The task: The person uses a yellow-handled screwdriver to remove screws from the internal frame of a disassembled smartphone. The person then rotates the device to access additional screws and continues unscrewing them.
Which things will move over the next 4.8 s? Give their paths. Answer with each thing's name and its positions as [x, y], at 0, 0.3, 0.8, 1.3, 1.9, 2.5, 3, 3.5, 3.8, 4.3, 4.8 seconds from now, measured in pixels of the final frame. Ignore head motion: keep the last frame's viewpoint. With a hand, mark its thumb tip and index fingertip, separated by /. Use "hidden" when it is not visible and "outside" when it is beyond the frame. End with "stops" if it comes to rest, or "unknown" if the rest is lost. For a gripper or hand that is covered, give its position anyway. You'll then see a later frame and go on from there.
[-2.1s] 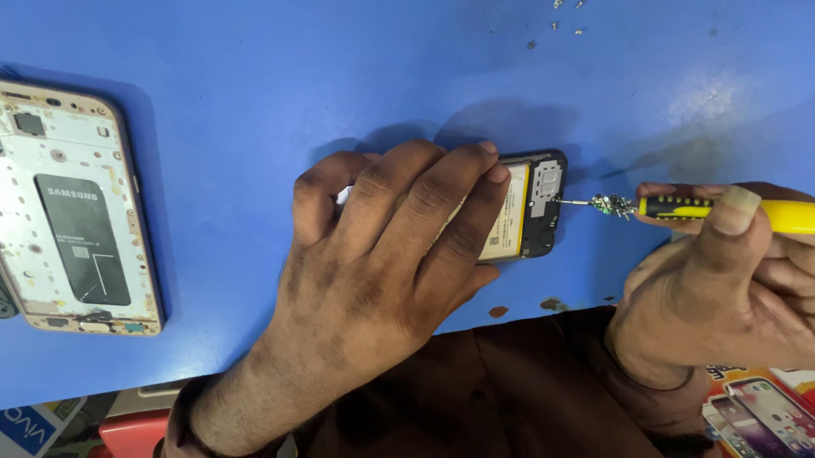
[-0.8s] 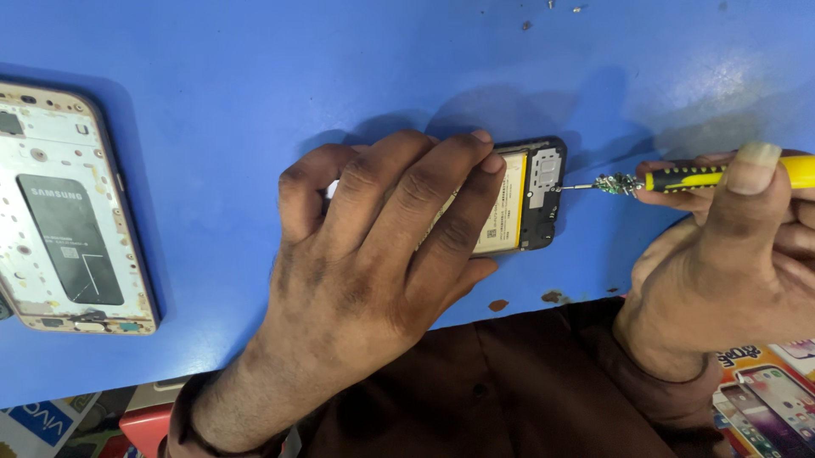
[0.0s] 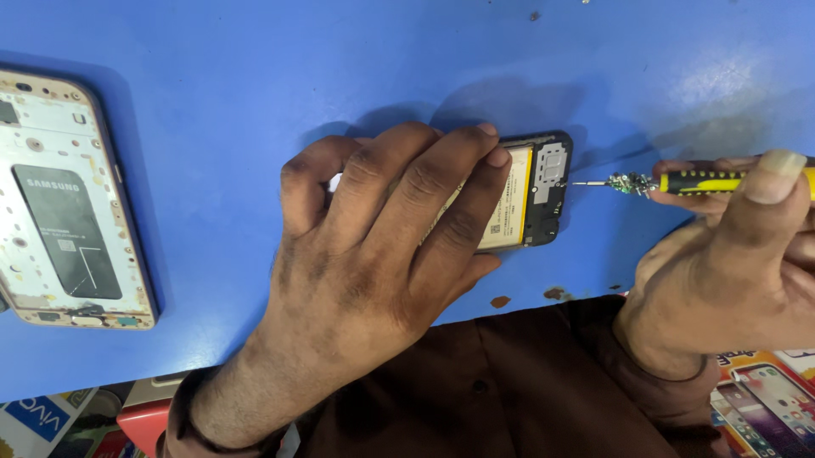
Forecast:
yellow and black screwdriver: [739, 183] [740, 197] [730, 213] [727, 241] [753, 262] [751, 266] [752, 262] [747, 264] [751, 261] [745, 240] [740, 236]
tiny silver screw: [563, 183] [563, 183] [560, 187] [564, 192] hidden hidden hidden hidden hidden [580, 191] [569, 192]
left hand: [506, 251]/[496, 161] [507, 251]/[495, 160] [508, 247]/[489, 160] [509, 274]/[489, 170] [604, 237]/[590, 200] [591, 221]/[594, 207] [579, 215]/[588, 204] [567, 207]/[585, 198] [573, 197]/[589, 182] [504, 280]/[507, 148] [491, 282]/[493, 163]
right hand: [783, 179]/[710, 190] [789, 195]/[706, 204] [780, 191]/[719, 211] [761, 232]/[744, 224] [801, 271]/[768, 238] [805, 287]/[807, 260] [809, 276]/[812, 260] [788, 284]/[810, 266] [797, 275]/outside [776, 231]/[757, 229] [768, 224]/[747, 234]

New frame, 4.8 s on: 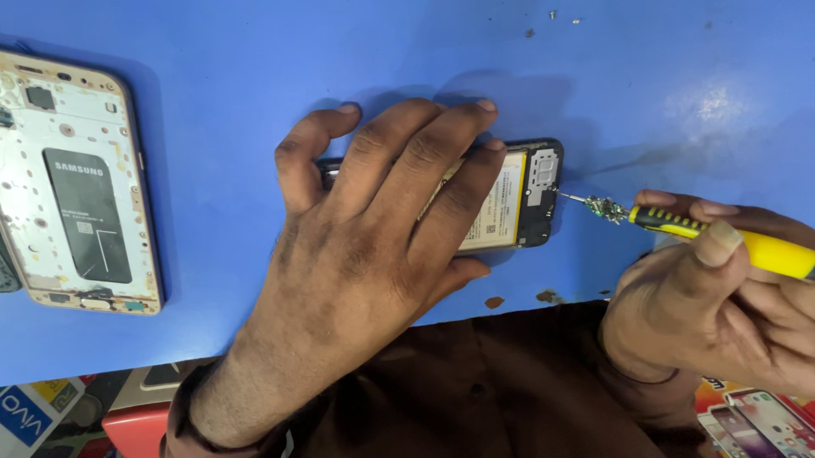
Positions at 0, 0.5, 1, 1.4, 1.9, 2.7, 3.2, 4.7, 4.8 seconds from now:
yellow and black screwdriver: [716, 238] [713, 235] [714, 234] [716, 233] [723, 230] [721, 232] [713, 244] [712, 258] [717, 269]
left hand: [484, 281]/[485, 165] [488, 282]/[484, 165] [487, 281]/[484, 166] [486, 279]/[484, 166] [489, 277]/[486, 166] [487, 274]/[485, 165] [485, 277]/[482, 162] [492, 278]/[488, 158] [507, 275]/[491, 180]
right hand: [739, 224]/[722, 237] [744, 221]/[726, 231] [745, 217]/[726, 223] [753, 211]/[725, 213] [761, 211]/[725, 211] [758, 214]/[725, 215] [750, 228]/[712, 222] [713, 269]/[710, 228] [721, 277]/[717, 236]

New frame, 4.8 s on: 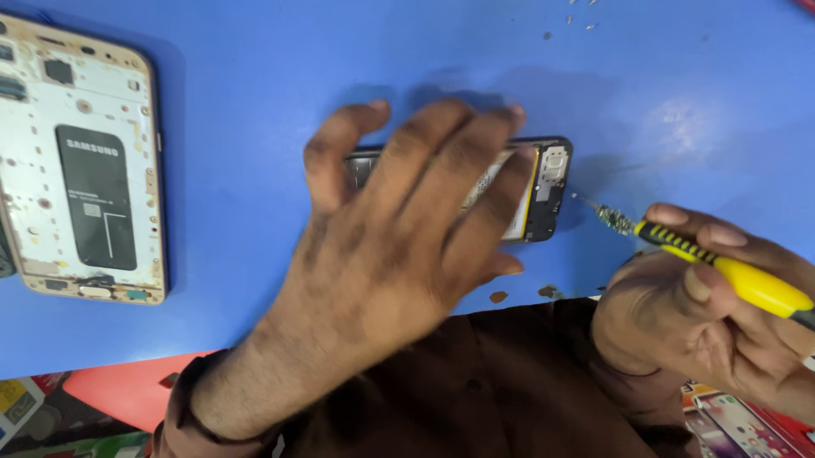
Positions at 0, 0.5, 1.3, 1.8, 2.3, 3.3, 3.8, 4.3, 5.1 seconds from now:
yellow and black screwdriver: [722, 265] [733, 257] [756, 259] [754, 255] [706, 251] [706, 245] [707, 247] [711, 244] [701, 218]
tiny silver screw: [573, 196] hidden hidden [604, 220] [571, 179] [565, 182] [565, 182] [565, 181] hidden
left hand: [517, 265]/[507, 168] [582, 234]/[589, 212] [600, 240]/[605, 212] [589, 242]/[598, 176] [445, 275]/[436, 123] [445, 281]/[437, 143] [439, 280]/[437, 143] [437, 278]/[441, 143] [441, 272]/[442, 159]
right hand: [727, 271]/[721, 233] [755, 259]/[804, 252] [787, 269]/[755, 232] [795, 260]/[755, 229] [697, 266]/[716, 222] [700, 244]/[714, 204] [702, 250]/[719, 211] [695, 248]/[703, 204] [660, 216]/[795, 196]

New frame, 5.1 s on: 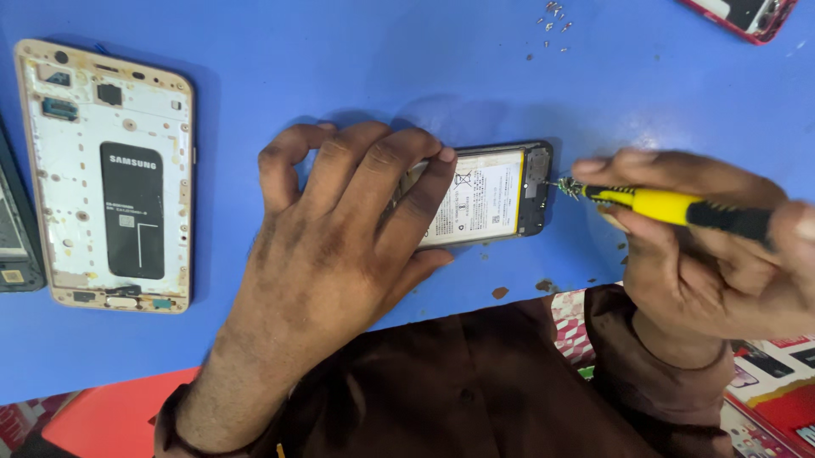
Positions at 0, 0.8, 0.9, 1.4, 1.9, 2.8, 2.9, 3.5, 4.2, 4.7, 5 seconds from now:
yellow and black screwdriver: [662, 206] [676, 219] [670, 220] [679, 222] [676, 211] [660, 236] [668, 240] [670, 247] [692, 260] [677, 235] [684, 234]
opened black Oppo phone with white battery: [443, 198] [453, 204] [455, 205] [456, 211] [459, 213] [447, 221] [443, 220] [436, 219] [430, 226] [435, 221] [439, 220]
left hand: [445, 271]/[440, 170] [450, 275]/[443, 174] [448, 276]/[444, 176] [450, 279]/[449, 176] [452, 281]/[446, 179] [432, 279]/[445, 166] [430, 276]/[441, 162] [419, 269]/[428, 173] [406, 210]/[413, 171] [423, 269]/[435, 184] [422, 275]/[444, 178]
right hand: [631, 209]/[728, 179] [598, 249]/[805, 222] [614, 238]/[801, 213] [584, 246]/[803, 219] [613, 218]/[784, 193] [593, 252]/[770, 239] [587, 277]/[785, 256] [608, 260]/[728, 225] [587, 258]/[717, 195] [609, 223]/[717, 188] [612, 223]/[744, 183]

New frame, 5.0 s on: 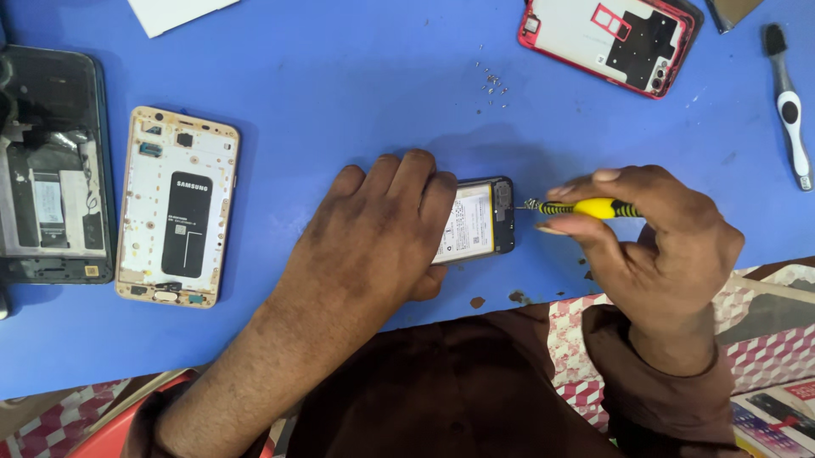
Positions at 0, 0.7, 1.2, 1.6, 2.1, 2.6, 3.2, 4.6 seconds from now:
yellow and black screwdriver: [593, 207] [591, 199] [582, 206] [581, 201] [580, 196] [586, 192] [589, 198] [572, 205]
opened black Oppo phone with white battery: [432, 224] [436, 222] [443, 222] [453, 221] [460, 219] [462, 217] [460, 214] [454, 216]
left hand: [421, 273]/[433, 188] [430, 272]/[442, 183] [433, 277]/[450, 179] [439, 280]/[457, 177] [447, 277]/[468, 178] [453, 267]/[464, 181] [457, 268]/[455, 190] [453, 263]/[450, 189]
right hand: [552, 212]/[612, 164] [545, 223]/[603, 161] [557, 207]/[561, 170] [565, 214]/[584, 190] [546, 224]/[586, 157] [559, 235]/[587, 172] [543, 214]/[592, 157] [572, 199]/[571, 180]

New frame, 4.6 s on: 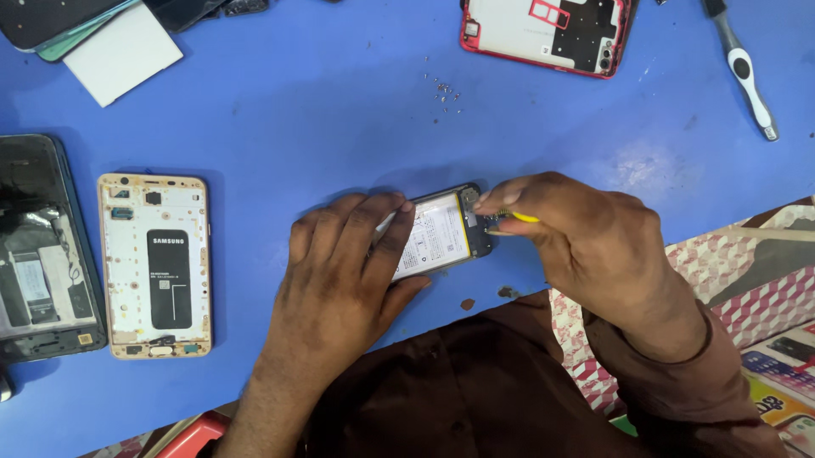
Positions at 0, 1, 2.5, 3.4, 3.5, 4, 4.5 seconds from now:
yellow and black screwdriver: [525, 215] [532, 210] [531, 216] [534, 205] [532, 207] [552, 200] [674, 176]
right hand: [526, 207]/[517, 193] [503, 207]/[515, 172] [523, 217]/[505, 177] [527, 198]/[521, 181] [532, 201]/[518, 183] [530, 192]/[567, 161] [649, 176]/[747, 128]

